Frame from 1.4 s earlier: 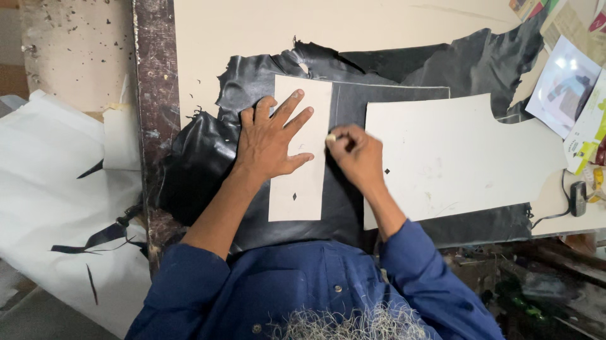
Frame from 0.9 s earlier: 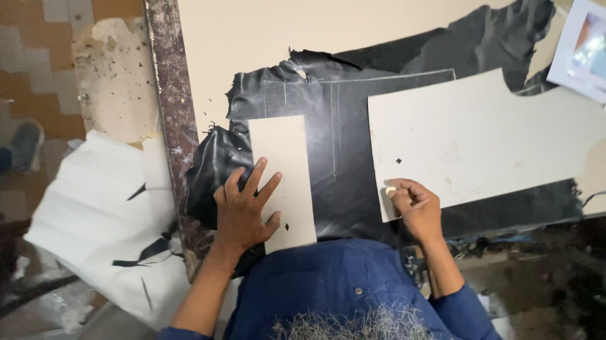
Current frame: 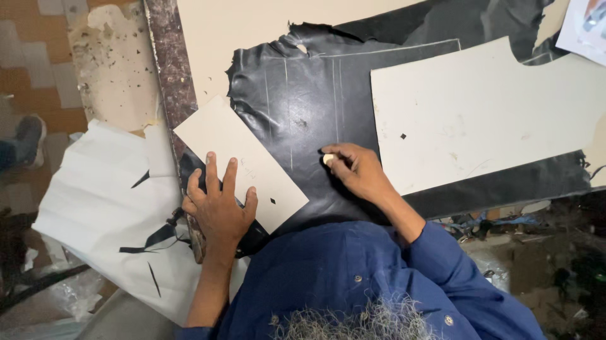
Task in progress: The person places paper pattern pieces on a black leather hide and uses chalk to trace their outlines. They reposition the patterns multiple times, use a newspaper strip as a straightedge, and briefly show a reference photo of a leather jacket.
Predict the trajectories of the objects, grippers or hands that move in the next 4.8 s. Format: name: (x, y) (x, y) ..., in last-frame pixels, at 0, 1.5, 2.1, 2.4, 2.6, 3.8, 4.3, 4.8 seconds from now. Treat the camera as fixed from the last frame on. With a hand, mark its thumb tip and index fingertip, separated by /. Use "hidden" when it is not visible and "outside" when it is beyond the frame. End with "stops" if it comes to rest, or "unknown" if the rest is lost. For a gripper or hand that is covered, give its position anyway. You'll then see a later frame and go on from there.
small rectangular cream pattern piece: (241, 165) (257, 159) (245, 151) (239, 147) (233, 143) stops
large white jacket pattern piece: (478, 113) (478, 113) (478, 113) (478, 113) (483, 103) (451, 107) (431, 94) (434, 96)
small piece of chalk: (328, 159) (523, 131) hidden hidden hidden hidden hidden hidden
left hand: (251, 190)/(232, 163) (335, 193)/(320, 179) (387, 168)/(370, 152) (393, 168)/(380, 150) (398, 158)/(387, 138) (371, 160)/(343, 145) (344, 141)/(321, 125) (351, 146)/(327, 127)
right hand: (331, 162)/(325, 154) (527, 122)/(527, 114) outside outside outside (581, 113)/(601, 96) (589, 96)/(596, 91) (589, 97)/(597, 92)

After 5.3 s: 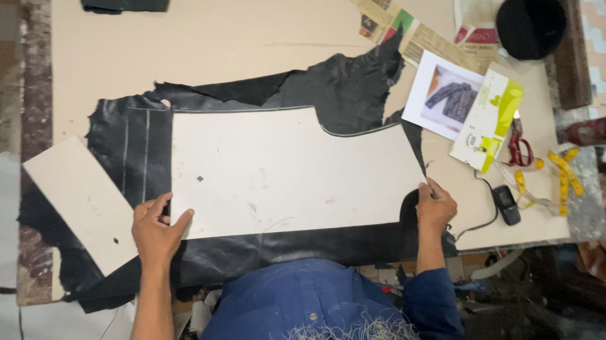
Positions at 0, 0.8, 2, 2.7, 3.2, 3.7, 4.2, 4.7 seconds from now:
large white jacket pattern piece: (292, 175) (294, 166) (275, 165) (257, 158) (279, 158) (293, 161) (301, 159) (261, 158)
small piece of chalk: hidden hidden (221, 191) (172, 173) (218, 166) (238, 164) (248, 157) (163, 173)
left hand: (192, 214)/(170, 194) (176, 210)/(170, 192) (97, 231)/(90, 219) (31, 247)/(29, 239) (48, 236)/(47, 231) (19, 249)/(12, 243) (17, 248)/(12, 246) (13, 248)/(13, 247)
right hand: (423, 184)/(429, 179) (415, 184)/(422, 179) (218, 194)/(220, 185) (171, 174)/(171, 169) (216, 166)/(217, 159) (238, 164)/(239, 156) (246, 157)/(249, 150) (175, 173)/(160, 170)

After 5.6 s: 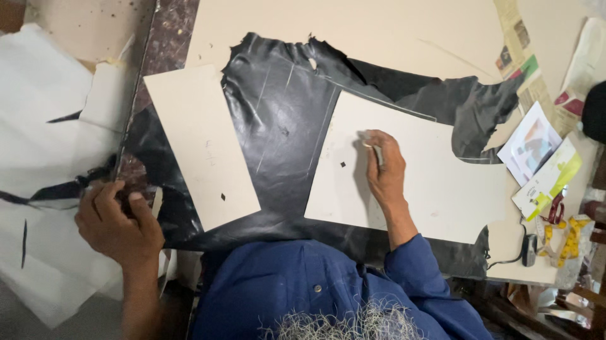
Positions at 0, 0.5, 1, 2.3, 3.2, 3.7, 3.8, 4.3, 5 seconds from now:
large white jacket pattern piece: (402, 170) (399, 179) (387, 179) (378, 164) (399, 170) (392, 167) stops
small piece of chalk: (366, 144) (401, 174) (389, 173) (462, 229) (369, 221) (289, 213) (294, 213) (424, 236) (488, 238)
left hand: (131, 194)/(121, 187) (143, 202)/(131, 192) (144, 201)/(133, 193) (322, 207)/(313, 180) (289, 192)/(304, 177) (279, 190)/(312, 153) (283, 187)/(316, 152) (290, 194)/(322, 151) (297, 190)/(317, 152)
right hand: (369, 149)/(367, 139) (399, 175)/(407, 159) (388, 175)/(396, 158) (460, 229)/(464, 224) (371, 224)/(373, 218) (291, 215)/(293, 211) (297, 216)/(298, 212) (425, 238)/(427, 235) (486, 238)/(489, 234)

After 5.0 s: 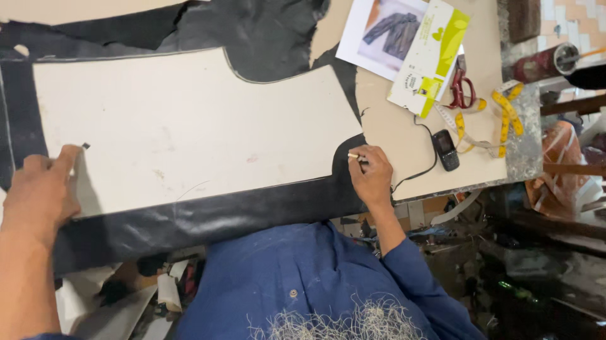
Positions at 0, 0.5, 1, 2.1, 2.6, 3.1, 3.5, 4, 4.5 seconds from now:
small rectangular cream pattern piece: (2, 203) (2, 203) (2, 203) (2, 203) outside (48, 254) (58, 254) (73, 247) (54, 245)
large white jacket pattern piece: (194, 127) (194, 127) (194, 127) (250, 51) (170, 65) stops
small piece of chalk: (353, 156) (364, 138) (335, 160) hidden (258, 191) (141, 210) (13, 237) outside (29, 186)
left hand: (72, 196)/(74, 148) (131, 198)/(70, 158) (133, 200)/(69, 157) (72, 257)/(45, 252) outside (54, 277)/(8, 257) (62, 268)/(11, 255) (65, 265)/(26, 255) (38, 267)/outside
right hand: (352, 156)/(353, 150) (359, 137)/(366, 134) (332, 162)/(337, 154) (360, 136)/(354, 145) (254, 193)/(265, 191) (138, 213)/(134, 202) (15, 240)/(7, 231) outside (29, 188)/(25, 181)

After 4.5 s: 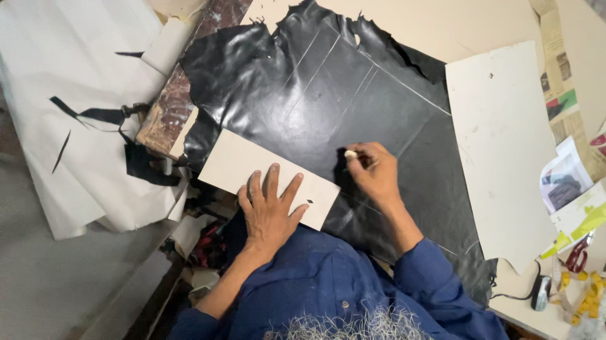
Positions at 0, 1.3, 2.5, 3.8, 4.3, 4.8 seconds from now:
small rectangular cream pattern piece: (269, 179) (299, 129) (302, 133) (309, 122) (318, 133) (317, 133)
large white jacket pattern piece: (502, 156) (502, 156) (502, 156) (502, 156) (502, 156) (524, 166)
small piece of chalk: (350, 154) (350, 187) (283, 149) (361, 149) (461, 233) hidden
left hand: (304, 206)/(298, 175) (313, 160)/(326, 121) (299, 141)/(322, 128) (312, 141)/(328, 118) (320, 153)/(338, 132) (314, 147)/(325, 132)
right hand: (350, 156)/(349, 149) (350, 191)/(347, 174) (286, 158)/(287, 151) (360, 155)/(363, 151) (477, 229)/(469, 228) (524, 263)/(512, 268)

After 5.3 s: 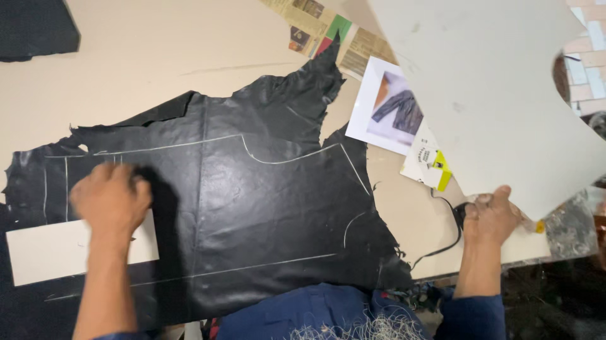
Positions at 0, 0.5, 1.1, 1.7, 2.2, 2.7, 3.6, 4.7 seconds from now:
small rectangular cream pattern piece: (81, 247) (81, 247) (81, 247) (81, 247) (81, 247) (81, 247) (81, 247) (61, 265)
large white jacket pattern piece: (483, 85) (428, 98) stops
newspaper pattern strip: (336, 30) (359, 40) (319, 5) (370, 197) (334, 218) (207, 190) (192, 183) (203, 180)
left hand: (138, 180)/(130, 172) (334, 55)/(304, 28) (310, 3)/outside (332, 250)/(342, 205) (223, 252)/(224, 234) (92, 203)/(71, 192) (67, 194)/(38, 190) outside
right hand: (505, 183)/(492, 191) (468, 217)/(456, 221) (426, 171)/(432, 160) (401, 185)/(401, 152) (397, 202)/(419, 188) (303, 194)/(308, 177) (324, 185)/(337, 168) (320, 191)/(333, 175)

